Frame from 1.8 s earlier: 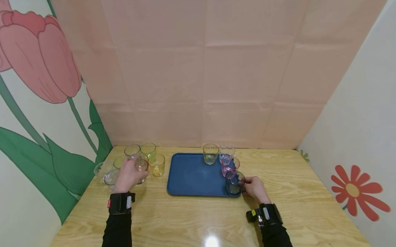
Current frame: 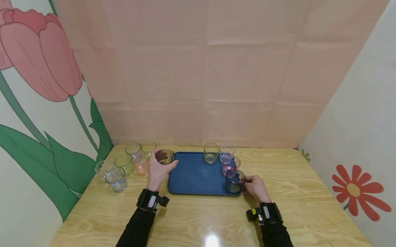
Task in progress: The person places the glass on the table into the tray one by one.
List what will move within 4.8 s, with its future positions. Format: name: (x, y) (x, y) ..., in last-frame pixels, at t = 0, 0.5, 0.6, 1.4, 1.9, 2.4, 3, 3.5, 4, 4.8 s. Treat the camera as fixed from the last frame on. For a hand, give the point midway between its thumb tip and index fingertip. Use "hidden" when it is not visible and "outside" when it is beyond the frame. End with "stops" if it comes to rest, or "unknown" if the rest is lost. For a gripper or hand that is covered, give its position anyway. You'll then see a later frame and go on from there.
dark smoky gray glass: (165, 160) (179, 160) (182, 160) (196, 158) (205, 158) (211, 161) (214, 163) stops
left hand: (180, 154) (194, 156) (197, 156) (211, 155) (220, 155) (224, 160) (225, 163) (224, 162) (224, 162) (219, 164)

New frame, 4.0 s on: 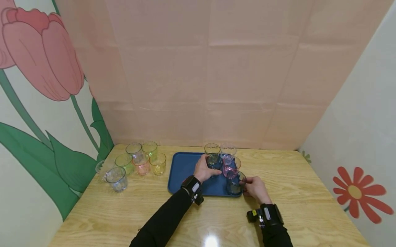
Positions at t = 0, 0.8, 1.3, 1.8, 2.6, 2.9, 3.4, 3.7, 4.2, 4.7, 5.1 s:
left hand: (225, 163) (220, 165) (209, 164) (199, 166) (174, 162) (163, 160) (143, 160) (135, 162) (126, 168) (129, 173) (132, 177)

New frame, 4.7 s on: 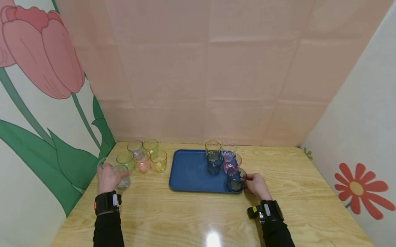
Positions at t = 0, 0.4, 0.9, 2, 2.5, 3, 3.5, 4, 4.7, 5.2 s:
pale blue glass: (121, 177) (123, 177) (125, 170) (154, 162) (162, 162) (176, 164) (191, 168) (205, 173) (212, 175) (216, 178)
left hand: (130, 170) (133, 174) (136, 166) (167, 157) (175, 158) (190, 160) (205, 164) (217, 171) (224, 173) (227, 177)

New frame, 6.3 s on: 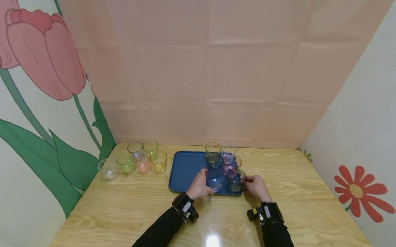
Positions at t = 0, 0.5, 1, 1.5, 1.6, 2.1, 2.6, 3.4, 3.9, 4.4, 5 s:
clear colorless glass: (108, 169) (108, 169) (108, 169) (108, 169) (108, 169) (108, 169) (108, 169) (108, 169) (109, 169) (108, 168) (107, 162)
left hand: (221, 180) (208, 172) (194, 163) (178, 159) (173, 158) (150, 153) (130, 156) (114, 166) (115, 167) (116, 166) (115, 159)

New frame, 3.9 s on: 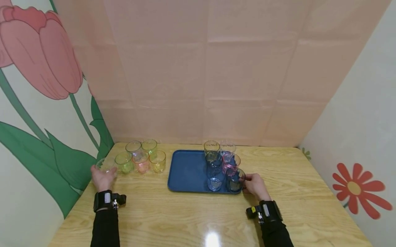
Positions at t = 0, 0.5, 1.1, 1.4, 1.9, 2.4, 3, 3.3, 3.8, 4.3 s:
clear colorless glass: (106, 169) (106, 168) (104, 162) (109, 159) (119, 156) (134, 152) (156, 152) (170, 151) (183, 152) (186, 153)
left hand: (114, 167) (115, 166) (114, 159) (122, 154) (133, 152) (148, 149) (170, 147) (183, 146) (196, 147) (199, 148)

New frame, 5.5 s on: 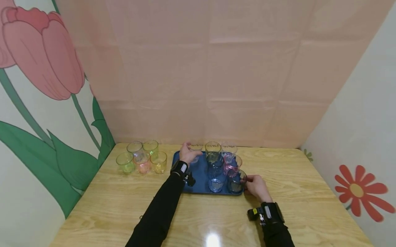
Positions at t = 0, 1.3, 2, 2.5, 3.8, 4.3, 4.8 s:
left hand: (207, 146) (207, 149) (205, 151) (200, 146) (158, 143) (133, 152) (133, 159)

